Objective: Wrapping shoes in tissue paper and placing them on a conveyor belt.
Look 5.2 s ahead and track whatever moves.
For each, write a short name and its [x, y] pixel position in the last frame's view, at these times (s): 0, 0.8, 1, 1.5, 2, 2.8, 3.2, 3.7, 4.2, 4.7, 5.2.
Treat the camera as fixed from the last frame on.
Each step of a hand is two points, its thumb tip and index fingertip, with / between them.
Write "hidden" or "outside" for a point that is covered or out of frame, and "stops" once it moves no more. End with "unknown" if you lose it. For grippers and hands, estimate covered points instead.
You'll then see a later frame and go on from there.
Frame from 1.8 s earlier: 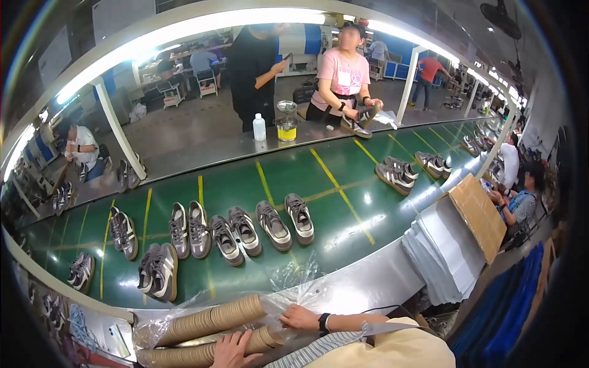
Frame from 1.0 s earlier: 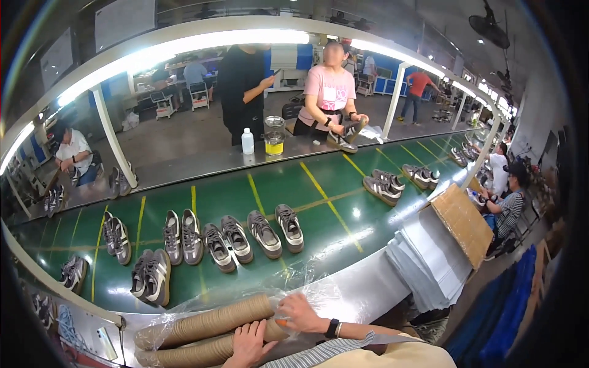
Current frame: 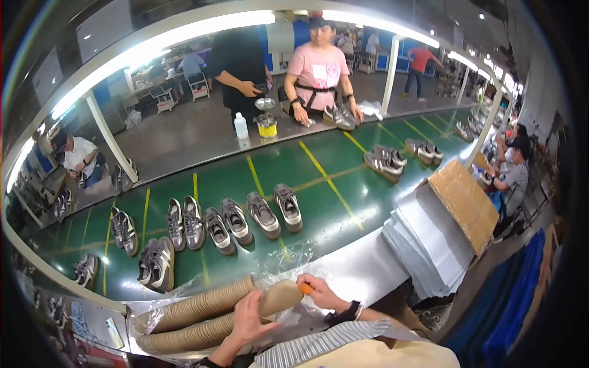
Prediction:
brown cardboard shoe insert: [281, 297] [365, 279] [354, 218] hidden hidden hidden hidden hidden hidden hidden hidden
white tissue paper sheet: [433, 230] [418, 236] [401, 197] [342, 228] [332, 204] [304, 210] [303, 211] [287, 207] hidden hidden hidden
left hand: [280, 318]/[267, 297] [366, 283]/[364, 273] [362, 232]/[356, 223] [353, 266]/[349, 235] [316, 207]/[313, 191] [300, 207]/[296, 201] [288, 203]/[288, 193] [288, 201]/[285, 197] [243, 242]/[241, 233] [223, 309]/[215, 287] [220, 310]/[210, 288]
right hand: [299, 288]/[299, 289] [428, 220]/[425, 215] [401, 203]/[393, 197] [338, 212]/[331, 180] [342, 208]/[369, 175] [311, 227]/[316, 208] [310, 215]/[313, 207] [288, 216]/[293, 205] [296, 210]/[300, 199] [225, 301]/[226, 300] [219, 295]/[218, 295]

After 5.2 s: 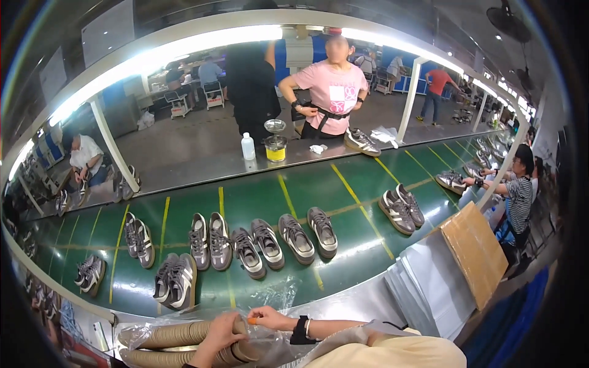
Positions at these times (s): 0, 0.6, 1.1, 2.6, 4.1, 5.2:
brown cardboard shoe insert: [241, 327] [245, 321] [306, 333] [397, 286] hidden hidden
white tissue paper sheet: [434, 283] [434, 283] [429, 280] [410, 294] [342, 261] [331, 266]
left hand: [248, 338]/[239, 316] [241, 339]/[233, 315] [310, 330]/[307, 325] [399, 291]/[396, 284] [344, 324]/[356, 303] [338, 305]/[326, 272]
right hand: [248, 323]/[246, 323] [254, 314]/[253, 316] [398, 279]/[400, 270] [428, 293]/[441, 281] [347, 260]/[363, 227] [352, 268]/[364, 271]

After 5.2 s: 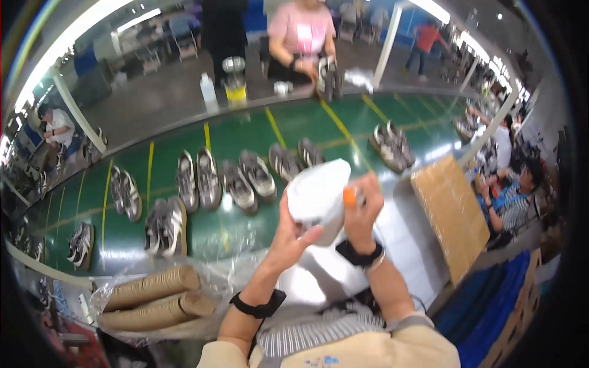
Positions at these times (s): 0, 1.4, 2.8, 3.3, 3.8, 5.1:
white tissue paper sheet: [318, 195] [267, 249] [254, 185] hidden hidden hidden
pair of grey striped sneakers: [166, 226] [166, 226] [166, 226] [166, 226] [173, 224] [166, 197]
left hand: [328, 230]/[313, 196] [266, 229]/[251, 205] [248, 177]/[246, 173] [198, 206]/[191, 201] [167, 238]/[158, 222] [171, 325]/[162, 305]
right hand: [340, 189]/[353, 194] [256, 240]/[267, 202] [256, 189]/[254, 178] [262, 176]/[255, 165] [203, 162]/[203, 162] [173, 312]/[177, 309]

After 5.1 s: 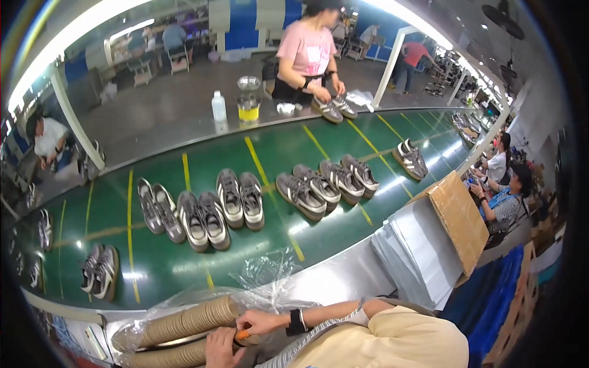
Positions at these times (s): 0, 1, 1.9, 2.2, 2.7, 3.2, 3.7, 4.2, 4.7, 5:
brown cardboard shoe insert: [248, 337] [337, 317] hidden hidden hidden hidden hidden hidden hidden hidden
white tissue paper sheet: [425, 253] [404, 252] [358, 262] [355, 233] [356, 228] [340, 221] [358, 189] [344, 191] [334, 198] hidden
left hand: [245, 349]/[234, 331] [339, 324]/[336, 312] [350, 286]/[345, 264] [380, 302]/[385, 276] [350, 223]/[347, 211] [339, 230]/[336, 218] [331, 194]/[325, 183] [330, 183]/[328, 172] [330, 185]/[329, 180] [343, 185]/[342, 177]
right hand: [241, 336]/[243, 332] [408, 242]/[411, 232] [380, 224]/[380, 192] [385, 204]/[403, 184] [381, 245]/[400, 219] [343, 231]/[353, 201] [366, 201]/[364, 185] [349, 190]/[347, 184] [333, 198]/[337, 188] [338, 187]/[339, 178]

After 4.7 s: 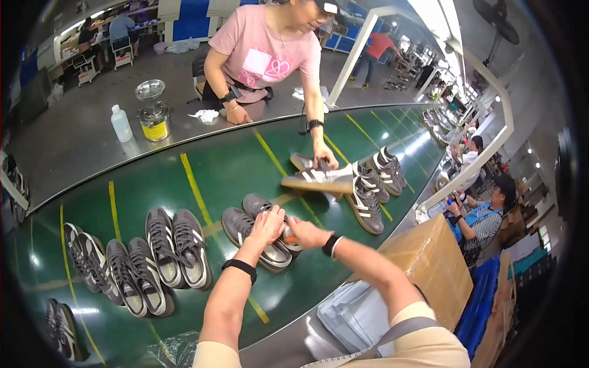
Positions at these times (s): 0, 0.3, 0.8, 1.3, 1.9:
pair of grey striped sneakers: [139, 277] [139, 277] [139, 277] [145, 272] [84, 274]
pair of grey striped sneakers: [90, 262] [90, 262] [90, 262] [106, 259] [59, 288]
left hand: [282, 222]/[280, 216] [299, 219]/[298, 208] [87, 263]/[84, 256] [92, 238]/[83, 234] [66, 295]/[67, 293]
right hand: [287, 237]/[291, 223] [293, 218]/[294, 206] [202, 247]/[193, 242] [157, 291]/[158, 262] [97, 288]/[91, 264]

